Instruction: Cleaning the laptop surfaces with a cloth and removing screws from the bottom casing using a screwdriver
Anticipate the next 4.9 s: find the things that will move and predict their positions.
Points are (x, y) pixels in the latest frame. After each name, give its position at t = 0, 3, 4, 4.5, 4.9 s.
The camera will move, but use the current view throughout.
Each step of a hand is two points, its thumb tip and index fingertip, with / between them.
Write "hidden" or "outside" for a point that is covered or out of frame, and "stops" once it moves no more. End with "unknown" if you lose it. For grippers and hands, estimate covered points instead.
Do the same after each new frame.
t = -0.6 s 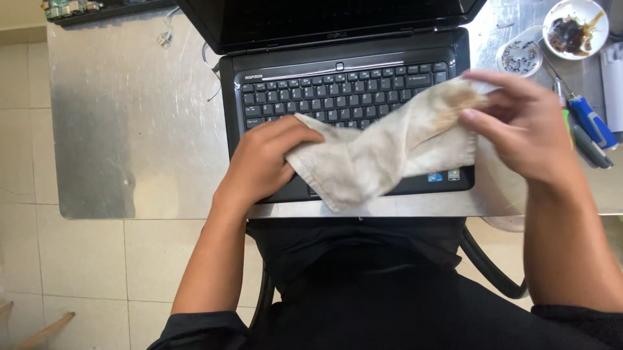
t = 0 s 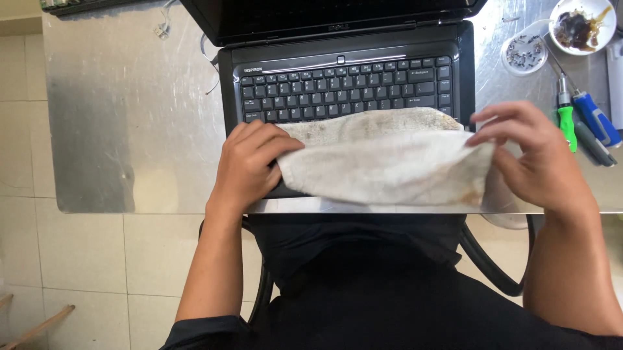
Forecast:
stained white cloth: (380, 160) (383, 123) (347, 81) (410, 108) (381, 164)
left hand: (281, 145)/(300, 146) (430, 144)/(436, 105) (355, 119)/(349, 66) (418, 157)/(426, 98) (380, 204)/(381, 161)

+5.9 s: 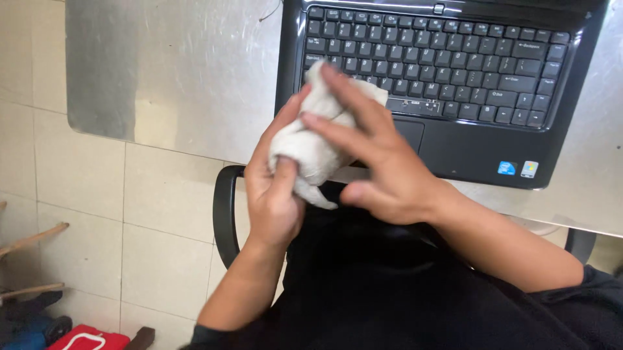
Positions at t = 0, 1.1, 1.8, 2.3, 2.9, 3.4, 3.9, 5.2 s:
stained white cloth: (319, 134) (471, 117) (474, 128) (527, 46) (517, 22) outside outside outside
left hand: (293, 151)/(301, 104) (386, 162)/(390, 103) (380, 173)/(378, 96) (362, 122)/(355, 63) outside outside outside outside
right hand: (347, 188)/(315, 113) (418, 133)/(435, 128) (431, 138)/(451, 128) (480, 88)/(486, 59) (494, 45)/(514, 5) (304, 10)/outside outside/(399, 16) outside

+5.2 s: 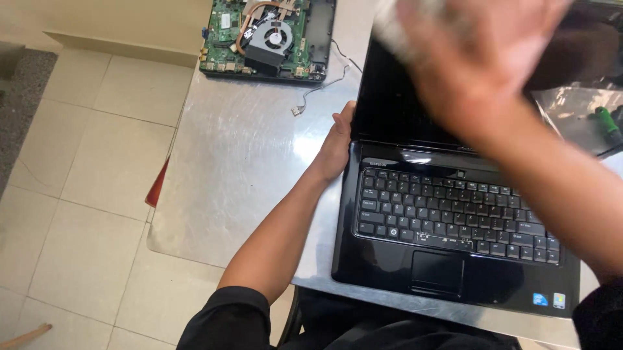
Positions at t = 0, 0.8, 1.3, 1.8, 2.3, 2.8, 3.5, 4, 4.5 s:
stained white cloth: (414, 21) outside (537, 150) (516, 157) (493, 165) (443, 147) (364, 121) (380, 273) outside
left hand: (339, 114)/(376, 113) (364, 120)/(368, 102) (363, 121)/(365, 97) (365, 122)/(365, 96) (350, 121)/(349, 97) (325, 119)/(375, 111) (310, 109)/(358, 94) unknown
right hand: (397, 21)/(399, 10) (584, 58)/(599, 71) (546, 143)/(567, 160) unknown

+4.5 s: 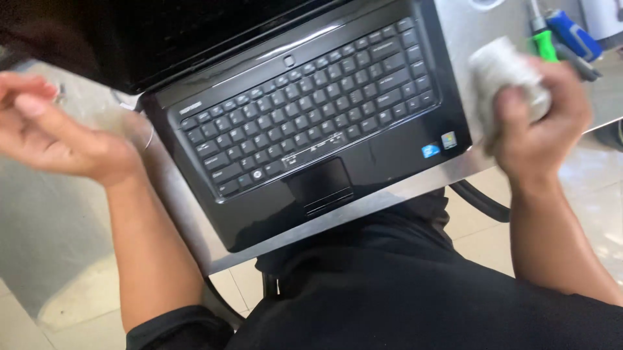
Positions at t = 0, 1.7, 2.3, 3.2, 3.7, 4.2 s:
stained white cloth: (506, 83) hidden (527, 80) stops
black Dell laptop: (297, 92) (326, 108) (315, 114) (342, 125) (372, 141) (363, 168)
left hand: (21, 101)/(26, 85) (69, 341)/(134, 254) (194, 203)/(189, 194) (194, 273)/(94, 229) (225, 315)/(54, 295) (227, 332)/(194, 289)
right hand: (506, 93)/(513, 72) (565, 78)/(532, 47) (475, 92)/(470, 91) (498, 81)/outside (575, 51)/(555, 23) (448, 187)/(432, 123)

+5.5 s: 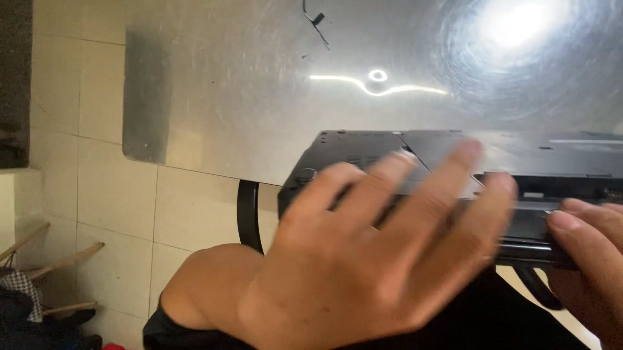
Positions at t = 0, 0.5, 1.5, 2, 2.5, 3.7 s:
stained white cloth: outside outside outside outside outside (373, 196)
black Dell laptop: (477, 185) (482, 171) (458, 155) (444, 157) (446, 163) (439, 164)
left hand: (486, 208)/(488, 183) (397, 238)/(410, 234) (393, 235)/(371, 194) (378, 169)/(354, 128) (347, 153)/(314, 120) (303, 168)/(290, 127)
right hand: (527, 261)/(553, 226) (471, 263)/(456, 253) outside outside (599, 234)/(590, 188) (360, 216)/(351, 156)

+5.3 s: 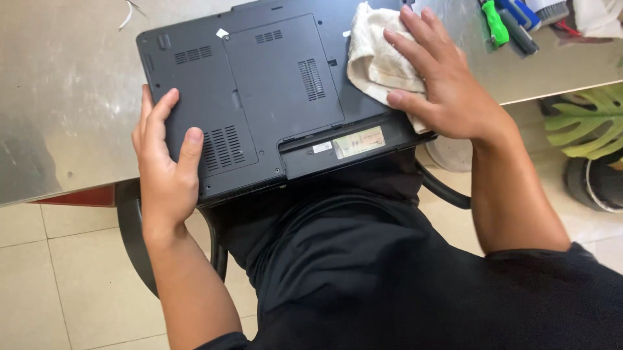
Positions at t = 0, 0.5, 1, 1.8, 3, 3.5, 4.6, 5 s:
stained white cloth: (389, 60) (447, 100) (325, 173) (416, 152) (340, 174) (387, 162) (468, 124) (466, 114)
black Dell laptop: (292, 92) (298, 91) (313, 118) (301, 117) (307, 98) (305, 96) (290, 99) (299, 93)
left hand: (196, 128)/(175, 93) (178, 203)/(141, 189) (304, 168)/(304, 155) (302, 171)/(297, 152) (303, 168)/(300, 158) (303, 170)/(295, 151) (310, 179)/(318, 188) (426, 141)/(416, 158)
right hand: (388, 95)/(384, 32) (441, 106)/(450, 90) (340, 187)/(329, 159) (411, 173)/(422, 133) (353, 200)/(346, 148) (382, 186)/(396, 131) (468, 117)/(464, 109) (456, 112)/(456, 96)

